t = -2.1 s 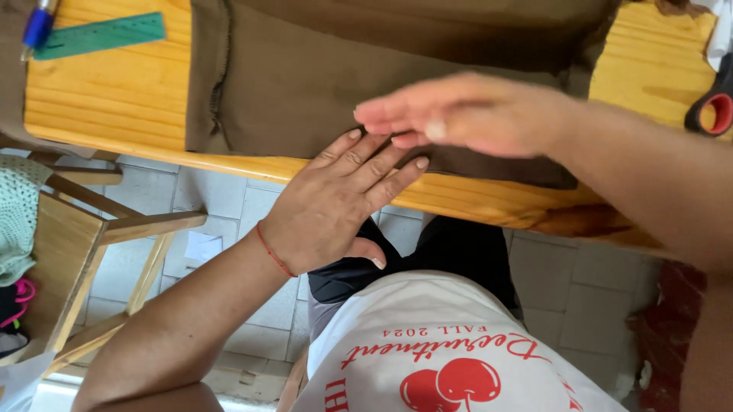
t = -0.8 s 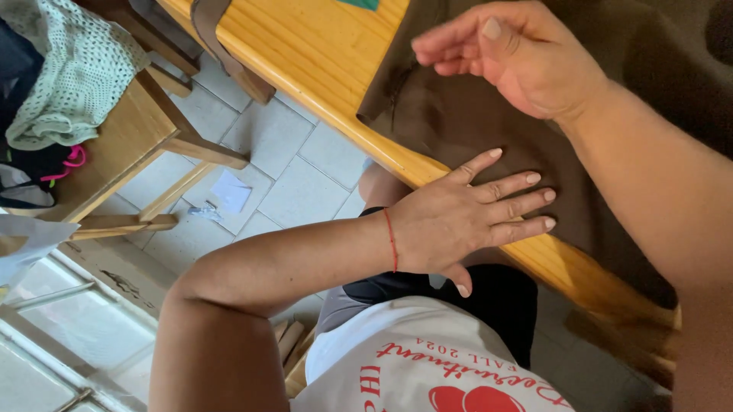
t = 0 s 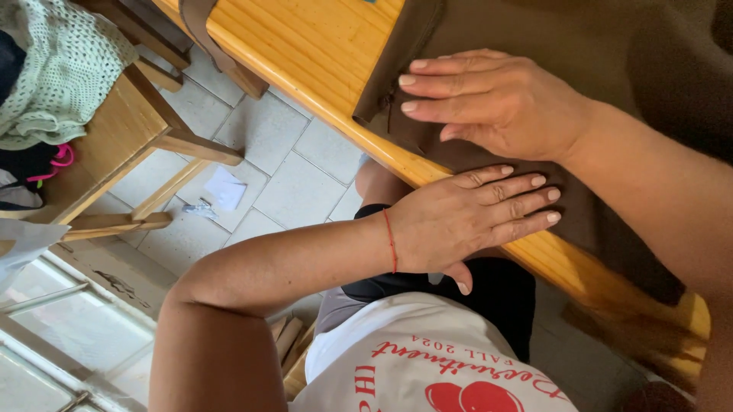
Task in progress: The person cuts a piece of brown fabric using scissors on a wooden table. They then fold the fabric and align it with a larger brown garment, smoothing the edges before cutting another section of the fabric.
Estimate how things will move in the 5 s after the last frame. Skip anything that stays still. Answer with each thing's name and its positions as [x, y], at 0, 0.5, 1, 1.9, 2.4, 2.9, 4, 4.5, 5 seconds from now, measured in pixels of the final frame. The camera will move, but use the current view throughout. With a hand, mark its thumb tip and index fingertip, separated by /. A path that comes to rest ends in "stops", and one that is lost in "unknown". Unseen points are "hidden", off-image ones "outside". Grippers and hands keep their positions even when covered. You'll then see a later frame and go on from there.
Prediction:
left hand: [461, 296]/[554, 213] [459, 294]/[553, 214] [459, 291]/[555, 214] [361, 112]/[370, 115] [420, 245]/[475, 136] [451, 291]/[563, 218] [508, 325]/[671, 287] outside outside
right hand: [436, 134]/[412, 112] [447, 149]/[408, 150] [456, 126]/[410, 124] [456, 135]/[413, 137] [616, 180]/[565, 162] [648, 294]/[625, 265] outside outside outside

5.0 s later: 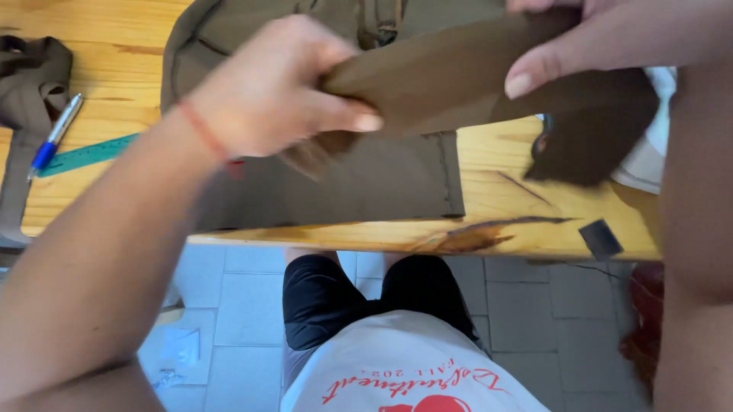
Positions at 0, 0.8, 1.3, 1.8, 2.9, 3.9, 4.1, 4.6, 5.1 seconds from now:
brown fabric strip: [458, 78] [339, 190] [332, 199] [339, 193] [316, 210] [326, 209] [337, 208] [340, 205] [344, 199]
left hand: [369, 125]/[321, 114] [181, 166]/[164, 158] [168, 176]/[140, 195] [171, 199]/[155, 203] [153, 204]/[134, 200] [170, 206]/[150, 204] [179, 205]/[158, 205] [182, 201]/[158, 206] [184, 203]/[156, 196]

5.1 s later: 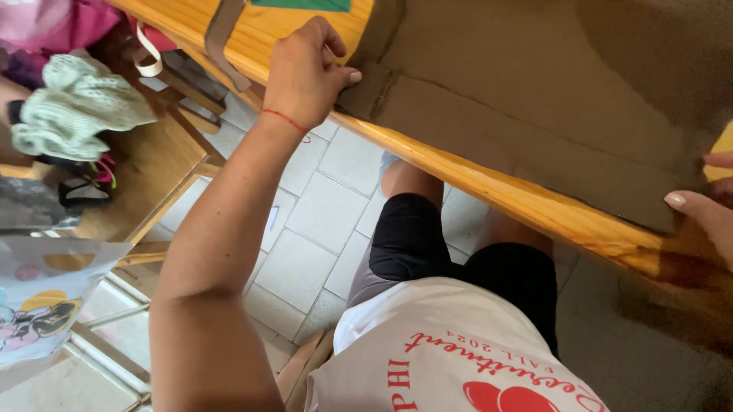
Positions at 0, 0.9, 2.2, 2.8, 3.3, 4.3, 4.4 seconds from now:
brown fabric strip: [510, 143] [565, 144] stops
left hand: [354, 77]/[336, 58] [386, 81]/[389, 44] [576, 309]/[674, 218] [606, 306]/[697, 209] [580, 320]/[695, 205] [720, 291]/[706, 167] [714, 287]/[688, 169]
right hand: [675, 192]/[709, 162] [703, 197]/outside unknown

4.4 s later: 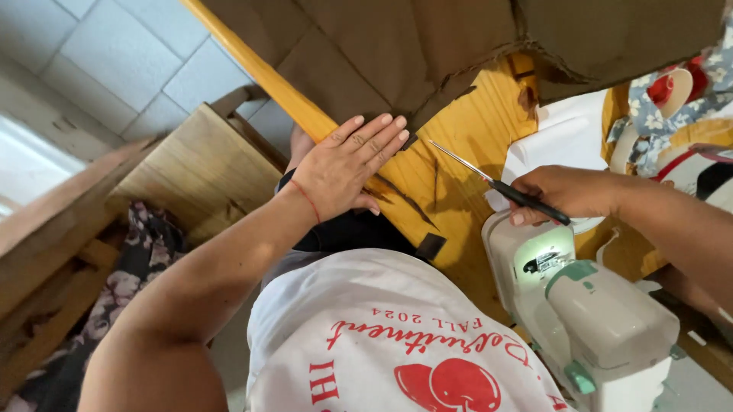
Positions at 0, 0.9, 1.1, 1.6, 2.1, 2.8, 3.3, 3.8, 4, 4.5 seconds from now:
red and black scissors: [498, 185] [460, 169] [452, 162] [450, 160] [451, 158] [446, 156] [439, 154] [437, 151] [438, 151] [434, 144]
right hand: [509, 224]/[526, 218] [464, 212]/[473, 205] [456, 208]/[466, 202] [457, 203]/[467, 195] [458, 200]/[472, 195] [449, 199]/[464, 193] [443, 195]/[463, 192] [441, 192]/[460, 192] [442, 195]/[462, 196] [439, 188]/[460, 185]

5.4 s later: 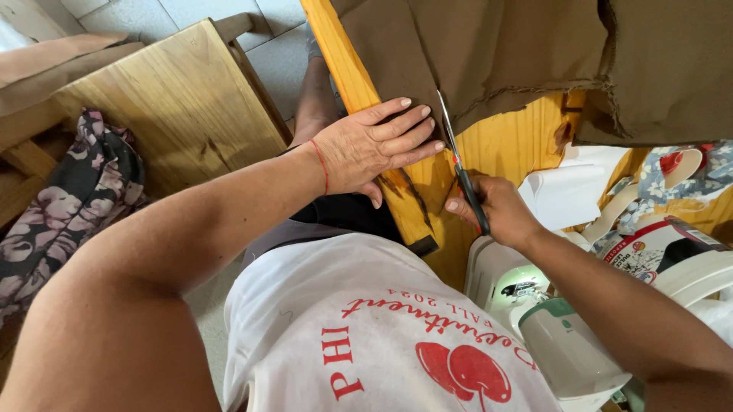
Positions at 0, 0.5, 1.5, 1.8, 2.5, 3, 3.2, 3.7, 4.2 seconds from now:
red and black scissors: [459, 164] [459, 158] [458, 150] [457, 143] [455, 134] [452, 128] [451, 122] [448, 113] [448, 106]
right hand: [441, 203]/[460, 211] [443, 202]/[460, 206] [446, 194]/[461, 199] [446, 187]/[463, 193] [445, 180]/[461, 187] [441, 173]/[458, 182] [438, 169]/[455, 176] [436, 161]/[455, 171] [436, 155]/[456, 167]

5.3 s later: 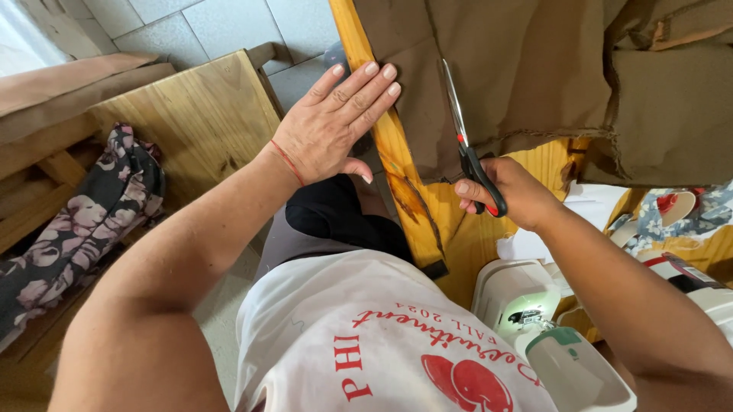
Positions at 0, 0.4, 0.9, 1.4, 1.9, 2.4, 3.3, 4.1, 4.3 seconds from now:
red and black scissors: [464, 140] [465, 141] [464, 141] [462, 140] [459, 140] [458, 131] [456, 120] [454, 103] [455, 104]
left hand: [380, 187]/[395, 88] [383, 188]/[401, 90] [380, 181]/[408, 85] [387, 179]/[434, 93] [383, 178]/[431, 95] stops
right hand: [455, 185]/[470, 199] [456, 186]/[471, 196] [456, 185]/[472, 195] [453, 183]/[466, 197] [448, 181]/[462, 193] [448, 175]/[460, 189] [445, 162]/[458, 178] [443, 149]/[459, 165] [443, 148]/[465, 170]

